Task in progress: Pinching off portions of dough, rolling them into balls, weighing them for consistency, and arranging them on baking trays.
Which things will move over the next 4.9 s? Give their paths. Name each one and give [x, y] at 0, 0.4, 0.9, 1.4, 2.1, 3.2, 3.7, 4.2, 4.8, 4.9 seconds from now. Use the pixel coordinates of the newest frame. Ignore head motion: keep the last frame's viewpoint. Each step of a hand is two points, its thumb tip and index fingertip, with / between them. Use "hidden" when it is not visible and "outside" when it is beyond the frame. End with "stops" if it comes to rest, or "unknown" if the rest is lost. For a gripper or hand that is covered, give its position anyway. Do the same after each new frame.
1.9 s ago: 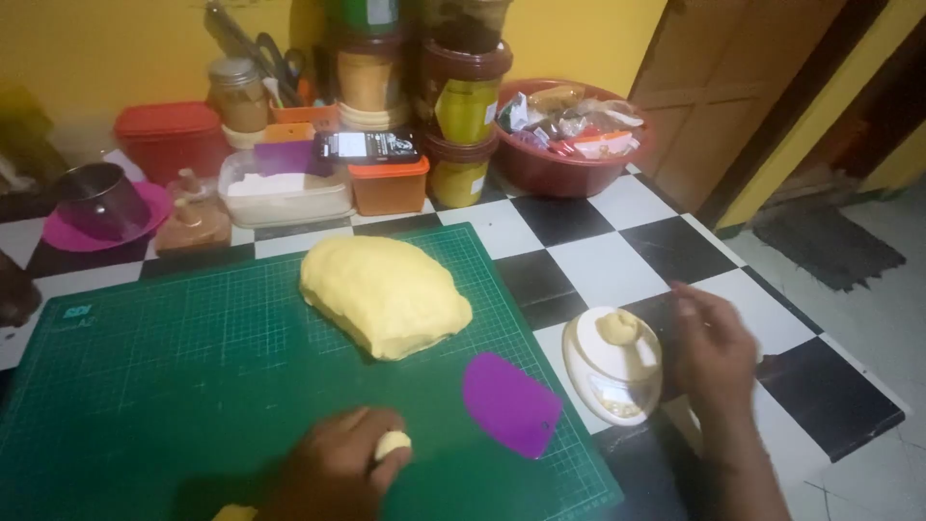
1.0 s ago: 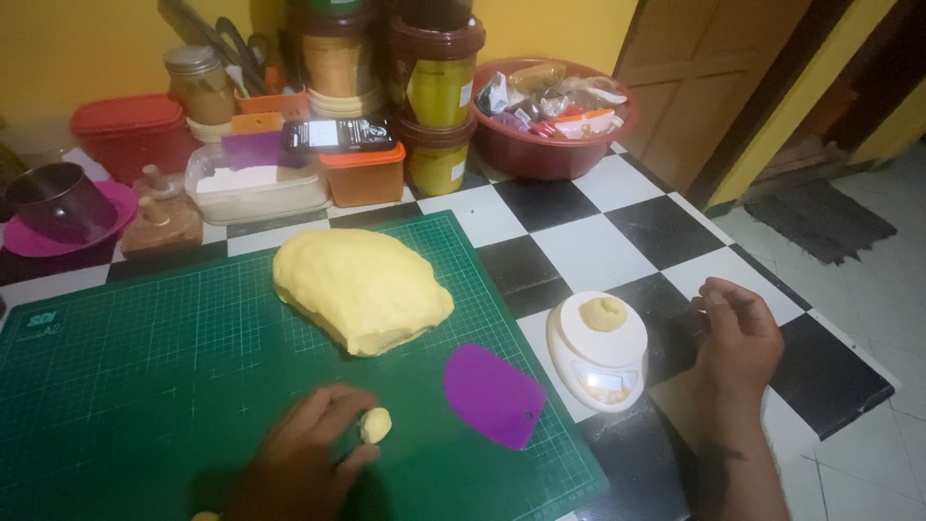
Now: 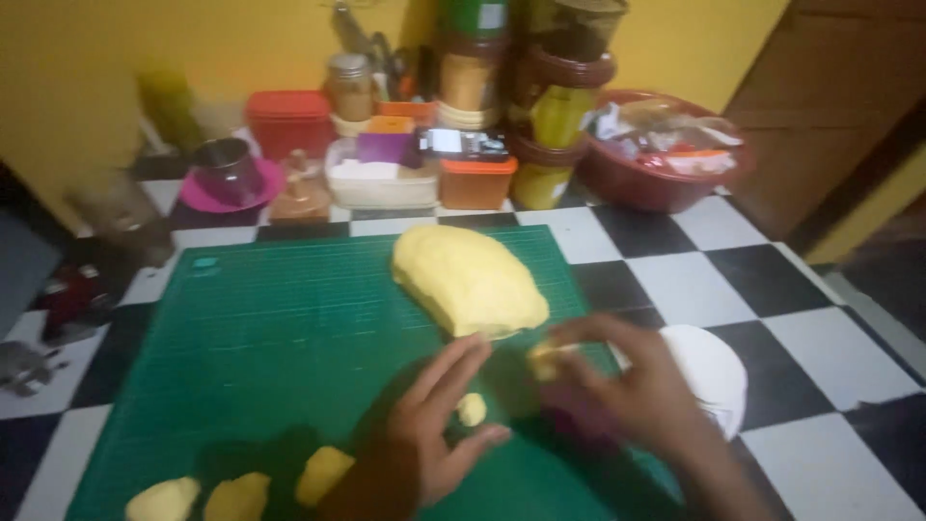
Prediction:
yellow dough portion: [547, 359] [419, 359] [430, 351] [419, 364] [439, 381] [430, 387] [437, 399] [405, 362] [403, 377] [408, 383]
left hand: [505, 432]/[490, 349] [422, 352]/[408, 317] [417, 349]/[448, 351] [412, 354]/[465, 371] [440, 365]/[468, 361] [442, 365]/[448, 330] [457, 388]/[484, 352] [412, 339]/[452, 343] [409, 345]/[461, 370] [419, 355]/[452, 394]
right hand: [558, 351]/[554, 342] [476, 333]/[477, 331] [450, 363]/[451, 345] [458, 359]/[444, 346] [470, 352]/[437, 353] [478, 360]/[477, 301] [457, 347]/[473, 291] [432, 406]/[454, 310] [423, 409]/[437, 310] [418, 415]/[439, 305]

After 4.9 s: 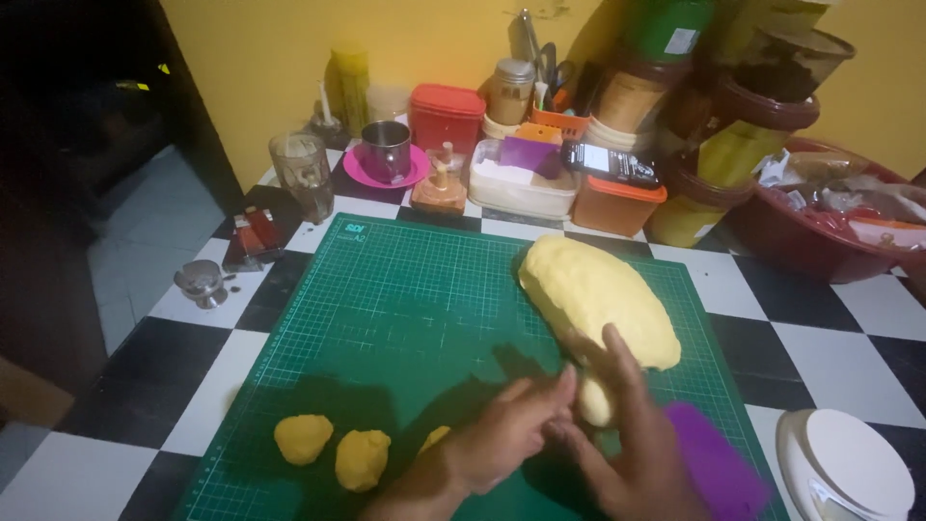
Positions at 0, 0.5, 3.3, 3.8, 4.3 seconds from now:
right hand: [557, 429]/[606, 327] [573, 429]/[619, 343] unknown

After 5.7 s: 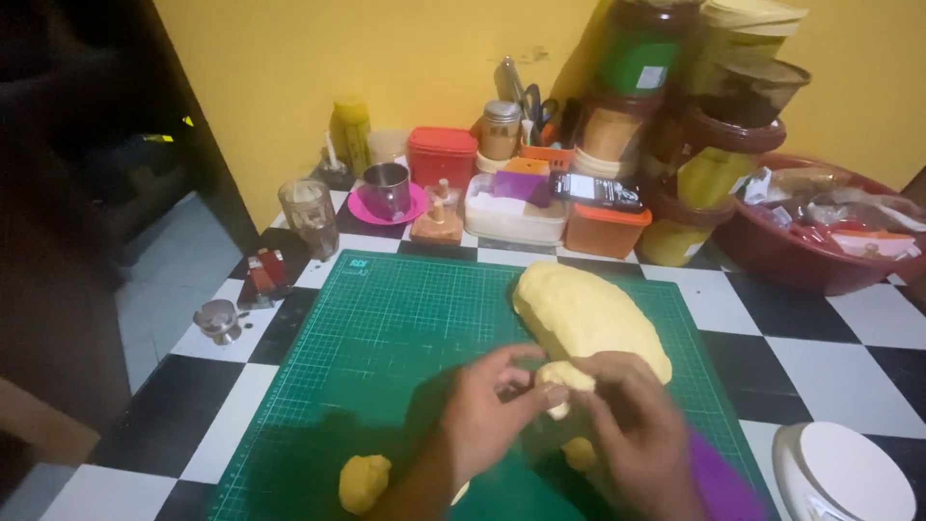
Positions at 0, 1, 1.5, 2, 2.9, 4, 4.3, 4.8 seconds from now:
yellow dough portion: [563, 384] [554, 381] [552, 387] [558, 381] [582, 417] [558, 392] [569, 407] [576, 409]
left hand: [561, 394]/[547, 355] [549, 395]/[540, 347] [547, 394]/[534, 343] [560, 395]/[562, 355] [577, 431]/[581, 431] [566, 390]/[565, 369] [555, 376]/[577, 412] [570, 386]/[586, 374]
right hand: [582, 392]/[575, 374] [573, 414]/[560, 390] [578, 408]/[565, 398] [578, 410]/[571, 406] [601, 394]/[574, 396] [570, 404]/[562, 367] [588, 408]/[560, 375] [589, 406]/[602, 342]

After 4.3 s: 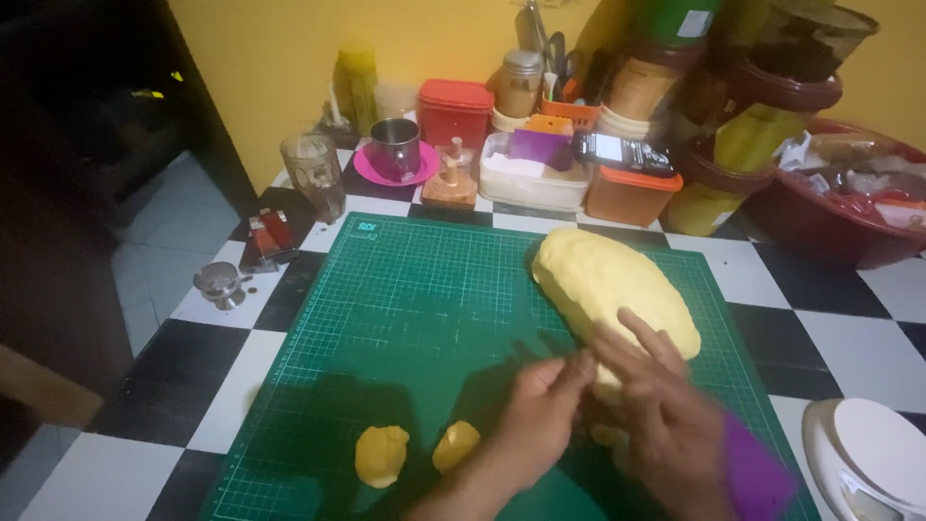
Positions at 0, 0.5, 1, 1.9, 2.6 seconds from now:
yellow dough portion: [606, 382] [615, 384] [602, 395] [643, 383] [924, 430]
left hand: [589, 348]/[610, 386] [610, 360]/[622, 347] [587, 372]/[607, 366] [584, 382]/[579, 402] [585, 458]/[586, 416]
right hand: [634, 384]/[596, 347] [632, 382]/[646, 314] [643, 403]/[646, 301] [638, 411]/[716, 315] [899, 457]/outside

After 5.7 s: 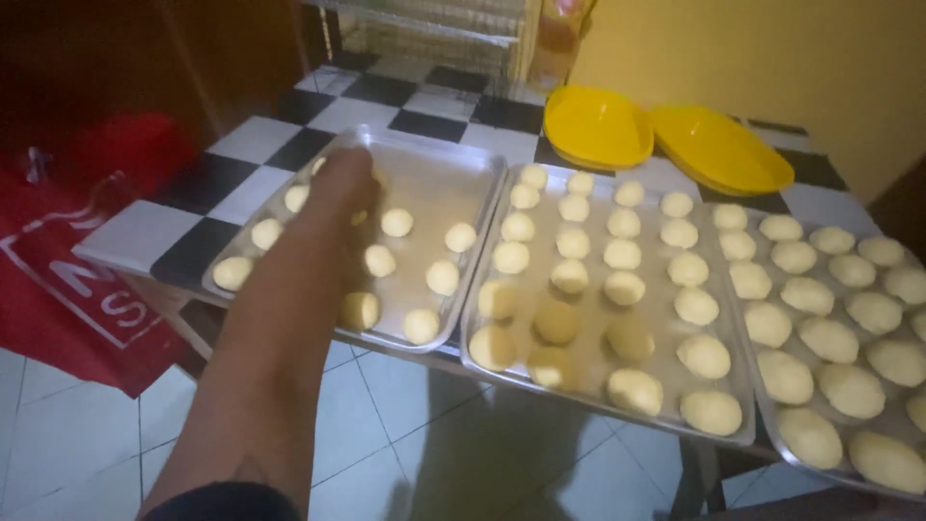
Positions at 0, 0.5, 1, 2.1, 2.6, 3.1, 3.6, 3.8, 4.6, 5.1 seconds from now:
left hand: [356, 173]/[369, 177] [428, 167]/[420, 141] outside unknown

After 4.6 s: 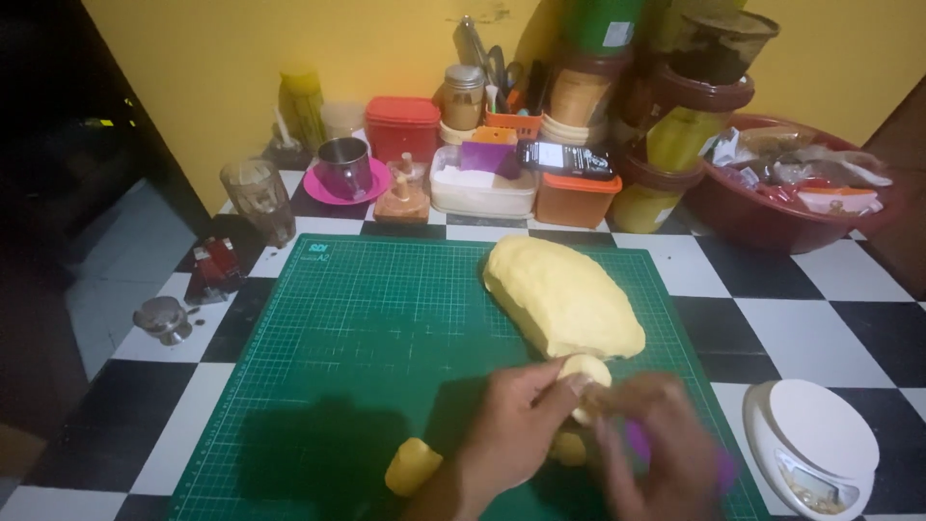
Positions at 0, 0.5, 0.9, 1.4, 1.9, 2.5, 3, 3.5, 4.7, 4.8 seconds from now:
yellow dough portion: [584, 382] [611, 395] [617, 431] [617, 427] [604, 409] [616, 422] [612, 436] [598, 411] [528, 483] [527, 497]
purple dough scraper: [680, 453] [680, 453] [680, 453] [680, 453] [680, 453] [680, 453] [680, 453] [680, 453] [664, 447] [659, 481]
left hand: [580, 380]/[595, 367] [601, 425]/[612, 404] [602, 407]/[615, 412] [606, 396]/[634, 392] [591, 399]/[619, 386] [608, 418]/[629, 395] [602, 419]/[631, 413] [608, 419]/[623, 375] [551, 505]/[546, 463] outside/[544, 486]
right hand: [585, 425]/[599, 389] [614, 391]/[597, 379] [633, 405]/[598, 386] [637, 404]/[627, 371] [624, 404]/[614, 366] [665, 409]/[667, 332] [627, 409]/[585, 396] [647, 426]/[599, 348] [652, 493]/[664, 427] outside/[664, 457]

